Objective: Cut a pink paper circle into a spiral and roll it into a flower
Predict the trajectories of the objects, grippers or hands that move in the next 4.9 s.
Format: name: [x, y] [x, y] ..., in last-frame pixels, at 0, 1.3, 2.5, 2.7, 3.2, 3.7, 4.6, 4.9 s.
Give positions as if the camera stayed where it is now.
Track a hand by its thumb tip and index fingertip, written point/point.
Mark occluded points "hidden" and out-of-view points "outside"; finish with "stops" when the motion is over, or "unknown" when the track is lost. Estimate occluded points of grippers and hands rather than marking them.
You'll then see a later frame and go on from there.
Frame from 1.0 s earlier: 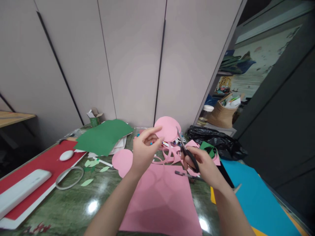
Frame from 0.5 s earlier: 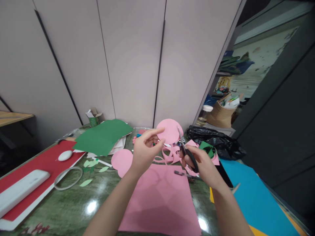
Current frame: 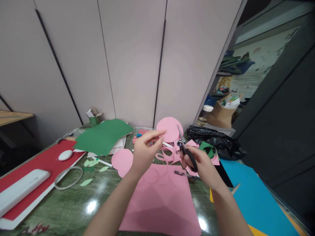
right hand: [183, 154]/[183, 160] [182, 153]/[185, 162] [183, 154]/[186, 162] [183, 154]/[186, 162] [184, 155]/[189, 164] [183, 156]/[185, 162] stops

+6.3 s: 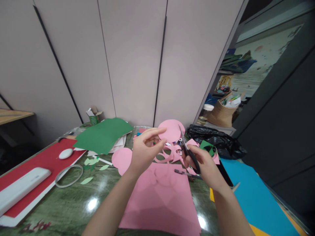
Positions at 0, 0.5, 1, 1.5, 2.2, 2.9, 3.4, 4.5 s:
right hand: [182, 154]/[186, 161] [184, 156]/[188, 163] [185, 156]/[190, 163] [186, 158]/[192, 166] [185, 156]/[187, 161] [186, 157]/[190, 163] [185, 156]/[190, 164] [183, 156]/[183, 161]

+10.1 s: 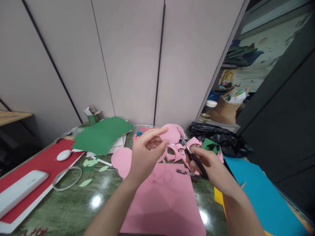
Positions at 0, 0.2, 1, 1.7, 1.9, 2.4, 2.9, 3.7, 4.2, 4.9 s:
left hand: [166, 141]/[167, 128] [166, 141]/[167, 129] [161, 137]/[166, 131] [169, 143]/[170, 130] [169, 143]/[170, 131] [166, 140]/[169, 136] [165, 138]/[168, 132] [169, 143]/[171, 133] [167, 140]/[171, 135] [168, 141]/[168, 131]
right hand: [188, 161]/[192, 167] [187, 161]/[192, 167] [191, 162]/[199, 169] [186, 161]/[193, 166] [186, 161]/[194, 167] [187, 161]/[196, 168] [188, 160]/[199, 168] [189, 161]/[193, 168] stops

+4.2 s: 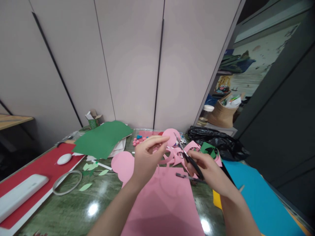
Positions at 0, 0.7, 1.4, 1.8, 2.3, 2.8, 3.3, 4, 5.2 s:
left hand: [166, 144]/[169, 139] [167, 144]/[167, 135] [166, 144]/[164, 132] [169, 145]/[167, 133] [168, 144]/[167, 137] [166, 144]/[166, 135] [164, 143]/[162, 131] [168, 146]/[167, 135] [165, 142]/[165, 135]

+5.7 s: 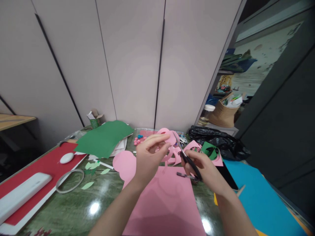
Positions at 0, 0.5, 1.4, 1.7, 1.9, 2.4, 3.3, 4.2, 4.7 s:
pink paper circle: [170, 138] [169, 137] [167, 136] [167, 137] [170, 139] [170, 139] [169, 144] [168, 143] [169, 147]
black-handled scissors: [186, 158] [186, 158] [186, 158] [186, 159] [187, 159] [189, 159] [191, 162] [192, 164] [190, 165]
left hand: [169, 144]/[169, 136] [166, 142]/[168, 138] [163, 139]/[162, 132] [165, 141]/[165, 132] [168, 143]/[168, 134] [168, 142]/[168, 134] [165, 141]/[172, 138] [165, 146]/[167, 138] [166, 148]/[170, 140]
right hand: [184, 164]/[187, 168] [185, 162]/[189, 170] [188, 166]/[190, 171] [184, 165]/[189, 171] [184, 162]/[187, 169] [187, 164]/[191, 170] [191, 167]/[200, 174] [195, 171]/[200, 176] [189, 173]/[192, 175]

